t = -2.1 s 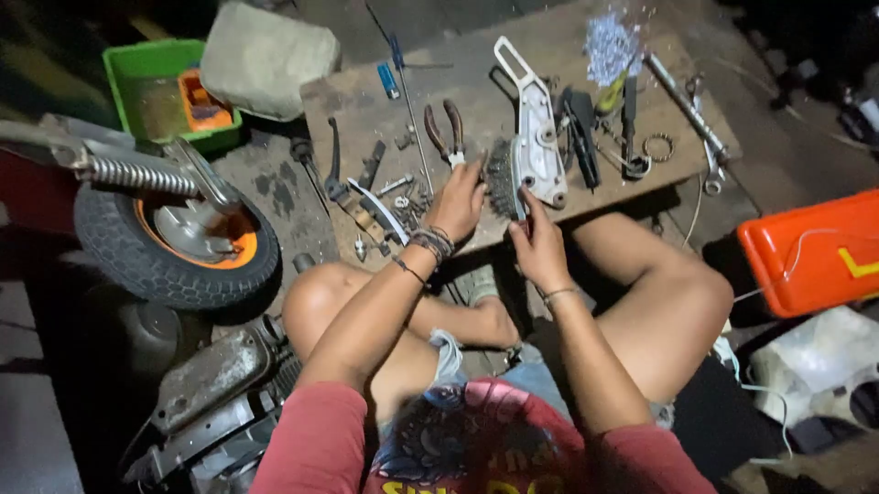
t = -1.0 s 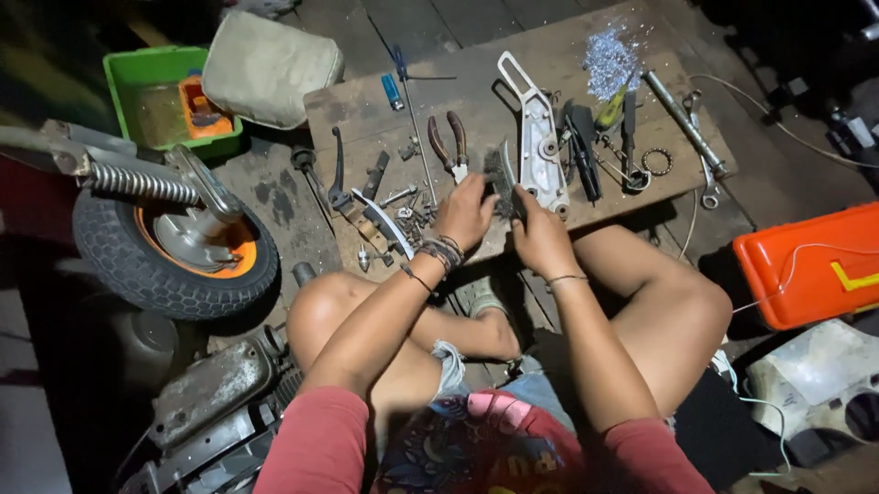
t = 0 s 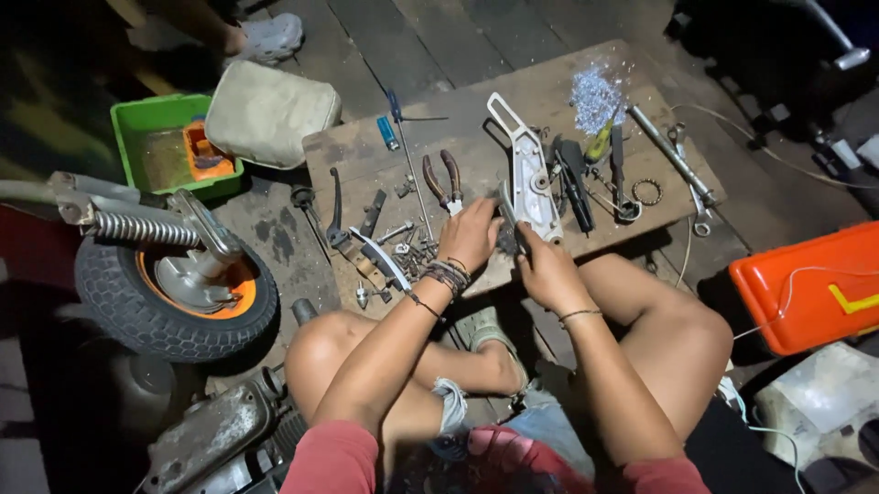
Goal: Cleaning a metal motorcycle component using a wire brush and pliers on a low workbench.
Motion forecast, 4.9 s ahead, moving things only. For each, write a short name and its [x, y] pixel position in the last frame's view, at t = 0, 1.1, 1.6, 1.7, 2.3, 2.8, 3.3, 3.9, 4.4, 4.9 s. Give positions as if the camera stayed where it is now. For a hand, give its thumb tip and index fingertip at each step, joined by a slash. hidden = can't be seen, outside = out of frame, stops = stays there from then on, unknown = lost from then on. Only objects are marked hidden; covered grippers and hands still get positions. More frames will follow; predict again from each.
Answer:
wire brush with white back: [507, 222] [510, 198] [509, 210] [512, 221] [508, 187] [508, 193] [501, 196] [498, 200] [495, 205] [498, 216]
left hand: [500, 218]/[494, 206] [507, 221]/[505, 207] [507, 221]/[510, 205] [508, 220]/[510, 206] [506, 218]/[509, 202] [508, 217]/[512, 201] [504, 217]/[502, 201] [492, 212]/[494, 195] stops
right hand: [525, 260]/[523, 226] [526, 245]/[526, 212] [524, 254]/[523, 219] [528, 257]/[528, 225] [520, 232]/[521, 200] [520, 238]/[520, 204] [513, 244]/[516, 213] [514, 247]/[512, 215] [514, 252]/[509, 219] [516, 258]/[514, 222]

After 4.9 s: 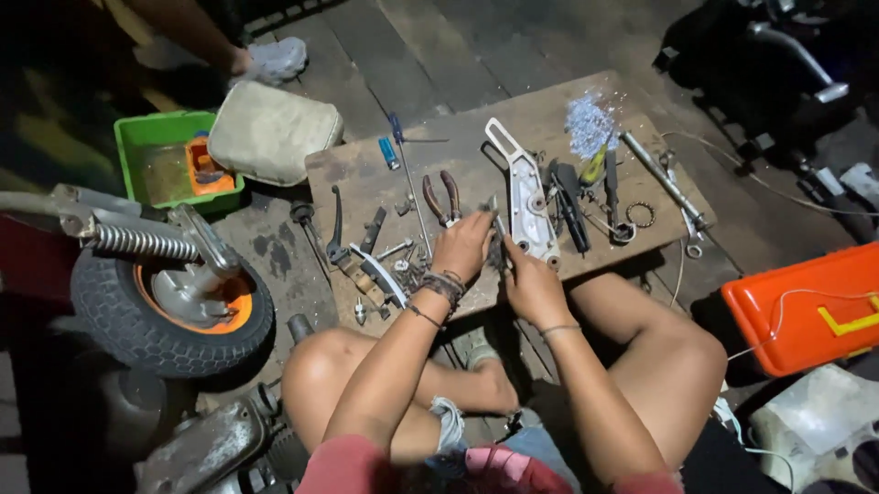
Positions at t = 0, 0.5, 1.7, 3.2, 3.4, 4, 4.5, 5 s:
wire brush with white back: [494, 233] [496, 225] [504, 230] [502, 207] [503, 222] [501, 210] [500, 198] [498, 198]
right hand: [512, 274]/[510, 239] [511, 266]/[511, 234] [519, 271]/[518, 239] [515, 259]/[515, 224] [517, 267]/[517, 234] [514, 259]/[517, 227] [514, 248]/[516, 214] [512, 251]/[514, 214]

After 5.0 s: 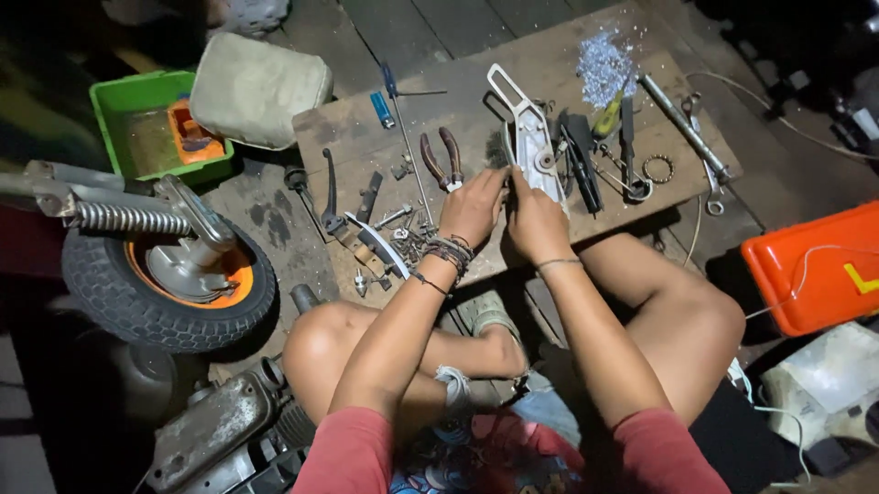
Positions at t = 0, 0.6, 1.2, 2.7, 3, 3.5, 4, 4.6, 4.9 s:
wire brush with white back: [503, 154] [505, 177] [507, 162] [512, 167] [509, 155] [508, 159] [509, 157] [515, 177] [511, 156]
right hand: [517, 212]/[519, 172] [520, 230]/[521, 192] [522, 217]/[522, 181] [527, 220]/[529, 184] [520, 204]/[522, 171] [520, 210]/[524, 178] [522, 207]/[525, 172] [524, 222]/[527, 185] [521, 209]/[526, 173]

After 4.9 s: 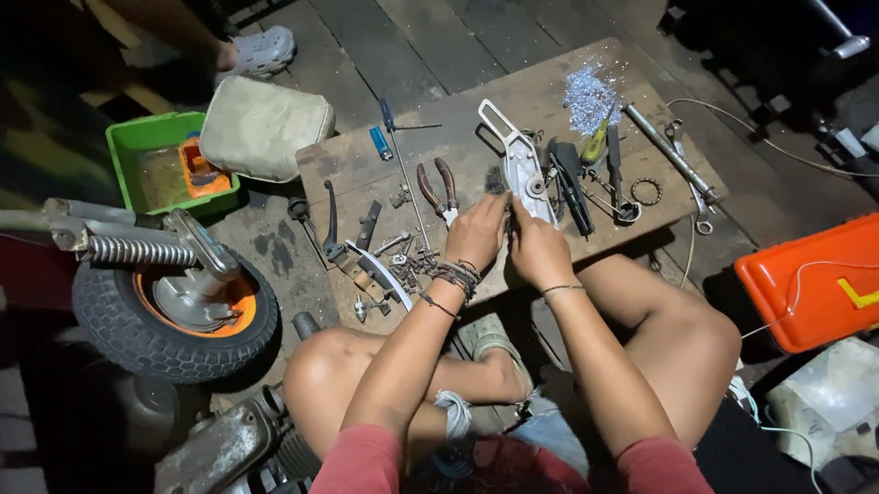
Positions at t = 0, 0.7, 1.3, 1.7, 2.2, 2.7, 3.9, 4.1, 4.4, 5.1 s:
wire brush with white back: [503, 187] [510, 217] [500, 189] [501, 197] [504, 195] [502, 186] [506, 199] [503, 199] [505, 204] [510, 210]
left hand: [506, 213]/[508, 194] [505, 214]/[507, 196] [505, 216]/[508, 196] [506, 217]/[507, 198] [507, 220]/[510, 201] [507, 217]/[513, 199] [512, 223]/[510, 207] [509, 225]/[508, 209] [504, 226]/[503, 206] [513, 231]/[516, 213]
right hand: [515, 237]/[518, 202] [522, 255]/[522, 218] [516, 239]/[518, 206] [515, 247]/[517, 214] [519, 247]/[520, 213] [516, 238]/[518, 203] [522, 254]/[524, 218] [520, 251]/[522, 217] [522, 259]/[521, 222] [525, 262]/[525, 228]

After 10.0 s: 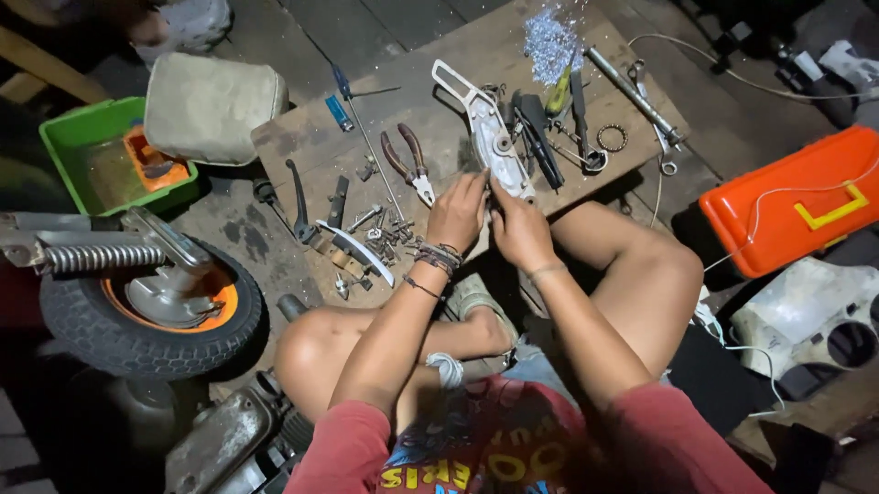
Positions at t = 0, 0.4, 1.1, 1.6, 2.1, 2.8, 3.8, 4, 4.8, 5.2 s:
wire brush with white back: [475, 162] [483, 175] [474, 156] [476, 163] [478, 166] [479, 172] [470, 152] [474, 162] [551, 127] [547, 130]
left hand: [485, 191]/[488, 170] [485, 193]/[487, 170] [484, 194]/[486, 174] [482, 191]/[486, 171] [486, 191]/[488, 171] [486, 191]/[488, 172] [486, 193]/[487, 171] [484, 193]/[486, 171] [447, 162]/[438, 139] [413, 149]/[401, 123]
right hand: [498, 216]/[495, 180] [504, 228]/[500, 192] [497, 211]/[493, 174] [501, 219]/[499, 182] [501, 221]/[498, 182] [500, 223]/[498, 185] [493, 207]/[491, 173] [500, 223]/[496, 184] [545, 179]/[571, 138] [548, 178]/[571, 142]

